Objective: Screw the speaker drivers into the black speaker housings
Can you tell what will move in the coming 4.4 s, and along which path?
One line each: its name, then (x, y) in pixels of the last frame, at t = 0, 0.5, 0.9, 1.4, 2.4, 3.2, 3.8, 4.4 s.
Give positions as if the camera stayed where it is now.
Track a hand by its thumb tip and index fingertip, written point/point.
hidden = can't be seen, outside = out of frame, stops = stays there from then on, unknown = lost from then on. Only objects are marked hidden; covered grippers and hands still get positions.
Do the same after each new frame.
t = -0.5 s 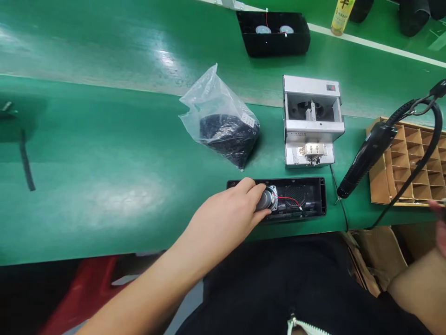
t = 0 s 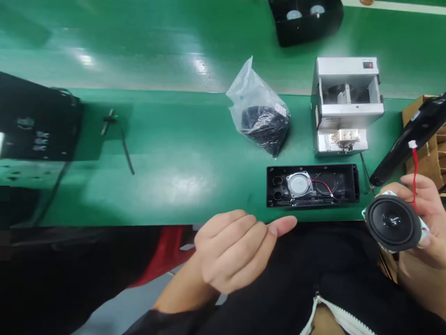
smaller silver speaker driver: (393, 222) (385, 202) (380, 192) (365, 189) (353, 176) (325, 181) stops
right hand: (416, 229)/(404, 183) (397, 205)/(383, 186) (381, 204)/(382, 177) (357, 212)/(363, 179) (353, 188)/(351, 171) (331, 187)/(321, 184) stops

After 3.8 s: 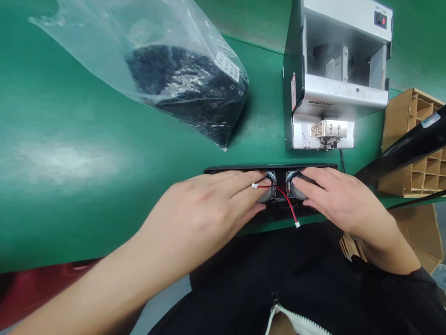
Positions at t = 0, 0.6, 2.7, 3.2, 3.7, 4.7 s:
black electric screwdriver: (404, 149) (404, 149) (391, 135) outside hidden hidden
larger silver speaker driver: (262, 187) (265, 189) (250, 187) stops
right hand: (307, 191)/(296, 184) (305, 191)/(294, 185) (357, 131)/(364, 113) outside (276, 45)/outside unknown

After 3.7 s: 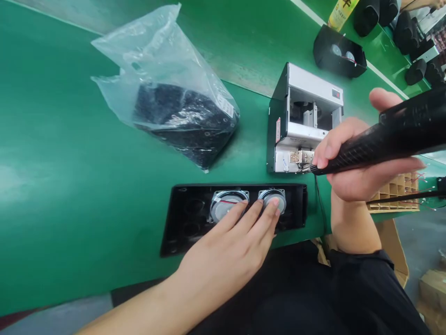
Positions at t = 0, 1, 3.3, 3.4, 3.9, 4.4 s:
black electric screwdriver: (383, 140) (396, 208) (380, 215) (380, 217) (380, 220) (388, 217)
left hand: (256, 232)/(279, 215) (300, 209)/(299, 210) (200, 288)/(203, 286) (202, 291)/(204, 289) (197, 285)/(191, 291) (235, 272)/(226, 263)
right hand: (271, 117)/(300, 75) (363, 278)/(361, 142) outside outside/(445, 167) outside outside/(419, 182)

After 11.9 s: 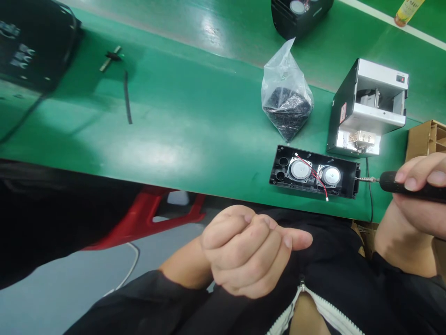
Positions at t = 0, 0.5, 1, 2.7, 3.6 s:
black electric screwdriver: hidden (439, 184) (430, 174) (414, 212) (444, 104)

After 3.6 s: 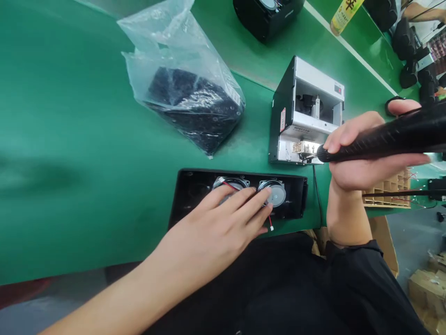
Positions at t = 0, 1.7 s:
black electric screwdriver: (385, 140) (283, 163)
right hand: (412, 138)/(370, 96) (328, 195)/(271, 121)

